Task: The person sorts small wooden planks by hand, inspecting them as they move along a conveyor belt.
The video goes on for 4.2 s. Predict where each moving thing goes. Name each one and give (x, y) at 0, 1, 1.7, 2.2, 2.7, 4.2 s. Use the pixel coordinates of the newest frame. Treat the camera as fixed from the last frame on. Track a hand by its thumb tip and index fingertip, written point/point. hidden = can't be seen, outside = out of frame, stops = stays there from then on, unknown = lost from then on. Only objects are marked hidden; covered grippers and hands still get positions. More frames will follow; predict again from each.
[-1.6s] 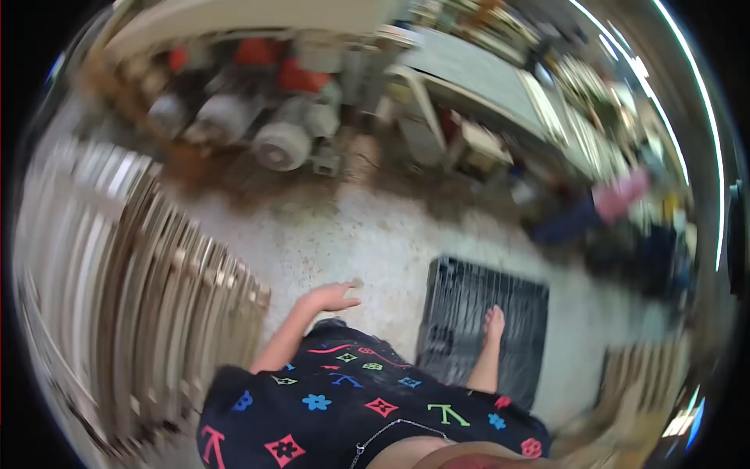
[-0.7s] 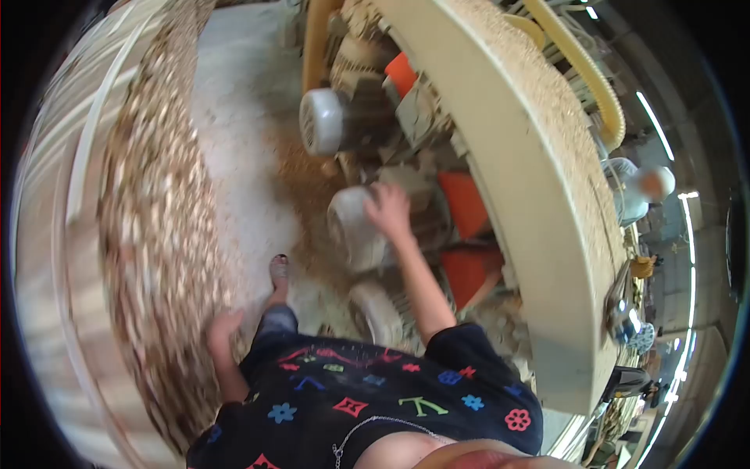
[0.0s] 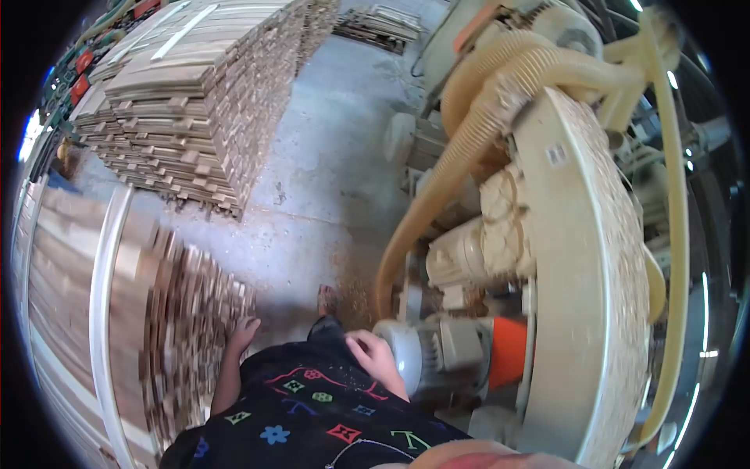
left hand: (258, 324)/(257, 324) (299, 55)/(300, 61) (326, 72)/(328, 80) (358, 17)/(356, 22) (379, 6)/(377, 9) outside
right hand: (352, 341)/(352, 336) (371, 75)/(371, 83) (355, 39)/(356, 43) (394, 27)/(398, 32) (428, 29)/(425, 35) (457, 0)/(456, 3)

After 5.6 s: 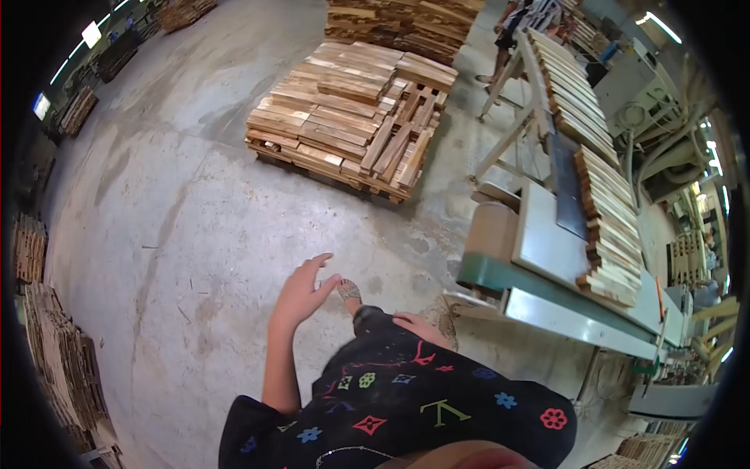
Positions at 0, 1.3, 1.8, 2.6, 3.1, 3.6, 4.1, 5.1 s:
left hand: (336, 275)/(328, 254) (169, 116)/(173, 124) (204, 61)/(204, 68) (279, 6)/(277, 11) outside outside outside (525, 31)/(522, 33)
right hand: (396, 320)/(394, 318) (227, 88)/(231, 93) (239, 64)/(240, 70) outside outside outside outside/(403, 2) (500, 17)/(498, 21)

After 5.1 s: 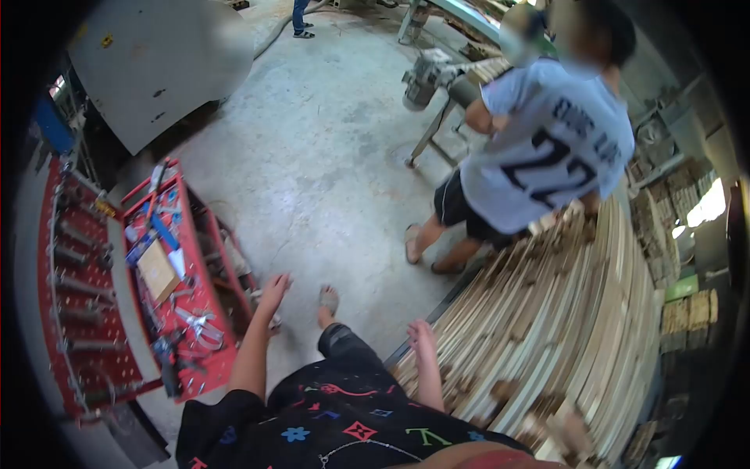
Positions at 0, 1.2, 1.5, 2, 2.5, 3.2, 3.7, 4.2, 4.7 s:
bundle of four wooden planks: hidden hidden hidden (543, 73) (543, 73) (543, 73) (543, 73) (545, 74) (526, 60)
left hand: (285, 278)/(289, 283) (349, 46)/(344, 54) (357, 49)/(349, 58) (434, 38)/(429, 41) (496, 39)/(495, 43) (532, 44)/(531, 49) (533, 42)/(533, 44) (515, 46)/(515, 49) (516, 52)/(510, 52)
right hand: (420, 319)/(416, 317) (446, 33)/(450, 35) (446, 23)/(449, 25) (473, 28)/(475, 31) (515, 38)/(517, 39) (528, 48)/(535, 52) (529, 46)/(536, 52) (544, 69)/(549, 70) (526, 52)/(531, 52)

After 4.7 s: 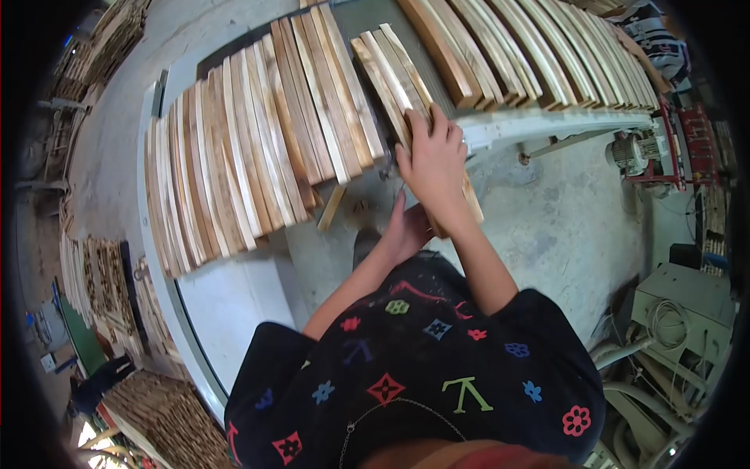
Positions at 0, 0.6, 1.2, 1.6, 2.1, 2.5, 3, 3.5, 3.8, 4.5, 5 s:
bundle of four wooden planks: (415, 127) (426, 201) (451, 173) (489, 167) (437, 200) (454, 193) (447, 188) (418, 165) (381, 75) (393, 93) (393, 93)
bundle of four wooden planks: (448, 50) (448, 50) (448, 50) (448, 50) (448, 50) (448, 50) (448, 50) (448, 50) (448, 50) (447, 36) (491, 161)
left hand: (405, 190)/(442, 194) (406, 227)/(441, 217) (440, 219)/(475, 208) (456, 177)/(491, 175) (415, 217)/(452, 210) (425, 224)/(461, 205) (397, 210)/(438, 177) (404, 206)/(424, 191) (411, 188)/(444, 185) (473, 188)/(494, 193) (485, 204)/(506, 195)
right hand: (402, 148)/(416, 112) (442, 199)/(445, 174) (453, 205)/(487, 150) (516, 196)/(475, 205) (459, 198)/(456, 177) (474, 156)/(454, 140) (488, 151)/(460, 131) (419, 221)/(442, 154) (375, 110)/(394, 51) (443, 51)/(446, 31) (522, 187)/(531, 150)

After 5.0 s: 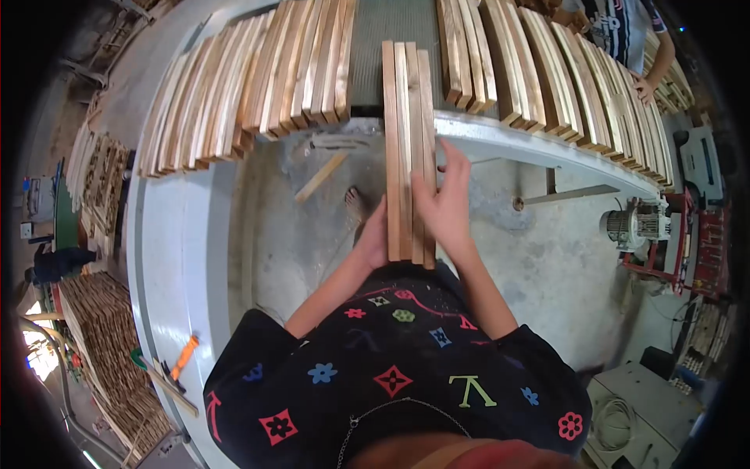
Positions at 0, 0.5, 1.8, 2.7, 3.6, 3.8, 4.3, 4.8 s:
bundle of four wooden planks: (409, 152) (413, 155) (418, 155) (431, 138) (404, 163) (404, 162) (408, 160) (431, 161)
left hand: (387, 192)/(421, 194) (384, 189)/(428, 203) (387, 187)/(421, 198) (384, 115)/(433, 133) (371, 197)/(407, 200) (372, 193)/(409, 199) (373, 194)/(406, 196) (377, 200)/(410, 204)
right hand: (414, 175)/(437, 140) (422, 161)/(433, 143) (425, 155)/(437, 142) (440, 166)/(375, 165) (403, 156)/(414, 137) (402, 153)/(413, 132) (393, 169)/(411, 122) (384, 210)/(356, 189)

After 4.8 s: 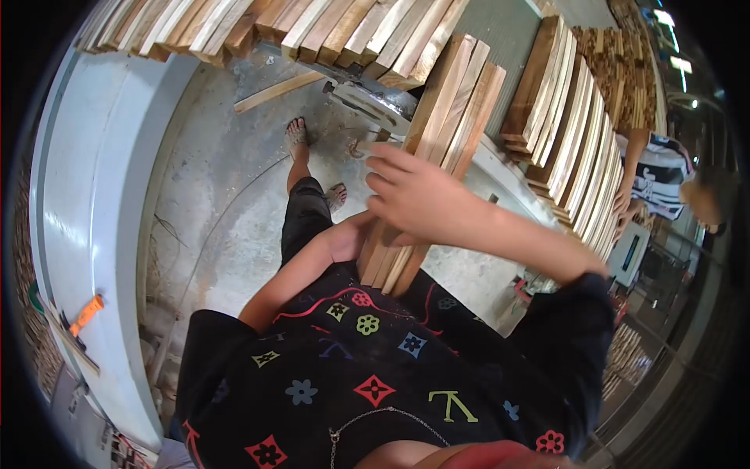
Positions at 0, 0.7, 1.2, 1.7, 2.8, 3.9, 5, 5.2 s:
bundle of four wooden planks: (431, 162) (457, 188) (433, 201) (438, 174) (558, 171) (551, 174) (442, 159) (505, 180)
left hand: (380, 198)/(405, 211) (401, 198)/(431, 219) (402, 190)/(433, 205) (400, 174)/(427, 188) (511, 95)/(535, 123) (510, 102)/(540, 134) (398, 174)/(425, 188) (430, 162)/(465, 189)
right hand: (401, 233)/(380, 193) (515, 174)/(508, 174) (466, 185)/(470, 165) (456, 185)/(464, 160) (546, 278)/(615, 197) (553, 279)/(594, 208) (432, 150)/(504, 131) (482, 200)/(558, 160)

